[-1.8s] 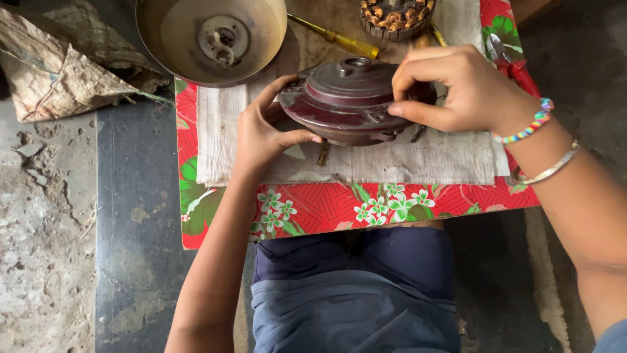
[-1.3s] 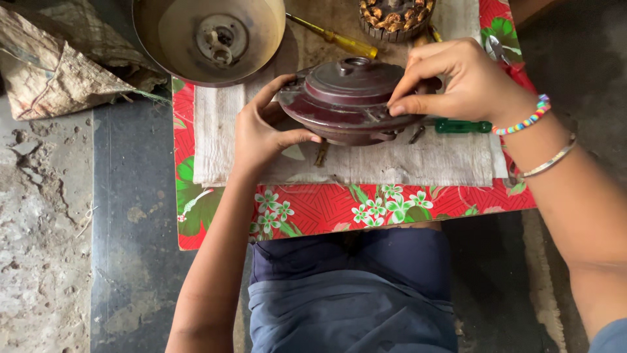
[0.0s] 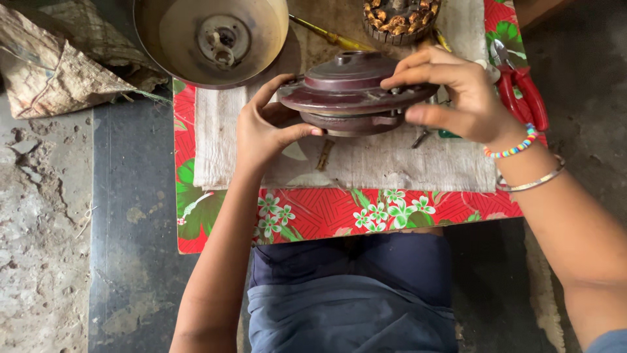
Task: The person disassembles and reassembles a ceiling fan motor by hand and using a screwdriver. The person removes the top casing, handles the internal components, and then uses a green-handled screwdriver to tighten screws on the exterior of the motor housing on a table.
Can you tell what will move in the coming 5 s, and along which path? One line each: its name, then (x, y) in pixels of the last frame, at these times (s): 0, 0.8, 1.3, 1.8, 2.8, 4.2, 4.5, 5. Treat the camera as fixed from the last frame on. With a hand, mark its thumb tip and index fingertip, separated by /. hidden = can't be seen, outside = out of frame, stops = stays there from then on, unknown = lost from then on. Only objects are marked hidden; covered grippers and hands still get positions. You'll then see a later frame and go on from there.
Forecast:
maroon fan motor housing: (353, 94) (357, 109) (360, 132) (355, 132) (351, 128) (355, 144) stops
large green-handled screwdriver: (445, 133) (445, 133) (450, 132) (537, 121) (471, 181) (445, 102) (429, 101) (434, 100)
small metal screw: (395, 91) (398, 135) (390, 183) (390, 183) (385, 188) (381, 192) stops
left hand: (318, 132)/(291, 76) (324, 150)/(299, 83) (319, 160)/(309, 108) (342, 203)/(314, 118) (352, 202)/(325, 134) (196, 66)/(196, 37) (216, 78)/(215, 37) (203, 52)/(195, 28)
right hand: (406, 118)/(396, 89) (412, 138)/(400, 128) (463, 141)/(459, 119) (568, 136)/(585, 95) (484, 181)/(517, 145) (427, 97)/(441, 70) (433, 72)/(445, 45) (411, 85)/(415, 70)

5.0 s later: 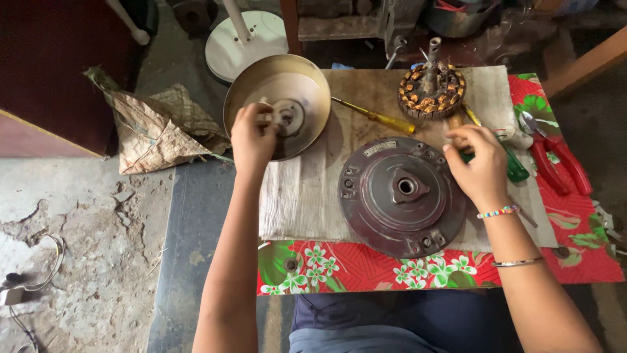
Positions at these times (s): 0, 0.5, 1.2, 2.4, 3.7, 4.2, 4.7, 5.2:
large green-handled screwdriver: (470, 159) (499, 157) (505, 170) stops
small metal screw: hidden hidden hidden (450, 144) (429, 144) (427, 149) (432, 144) (424, 145)
left hand: (273, 127)/(269, 111) (278, 130)/(271, 106) (371, 171)/(369, 151) (359, 186)/(359, 145) (360, 168)/(356, 144) stops
right hand: (448, 146)/(450, 134) (484, 156)/(488, 141) (478, 200)/(474, 187) (458, 146)/(457, 138) (433, 147)/(430, 142) (433, 152)/(432, 145) (440, 149)/(434, 134) (423, 149)/(440, 143)

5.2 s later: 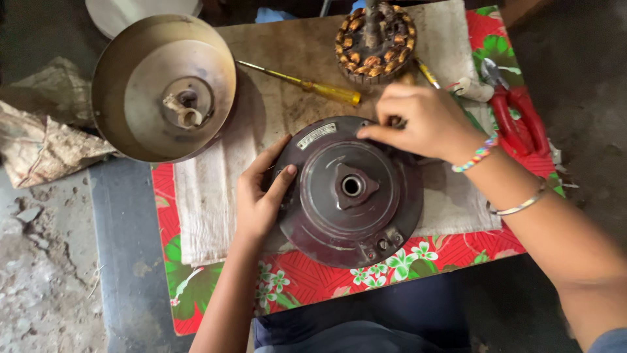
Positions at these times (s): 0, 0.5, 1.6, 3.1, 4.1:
right hand: (371, 135)/(391, 125) (374, 135)/(389, 129) (371, 136)/(381, 128) stops

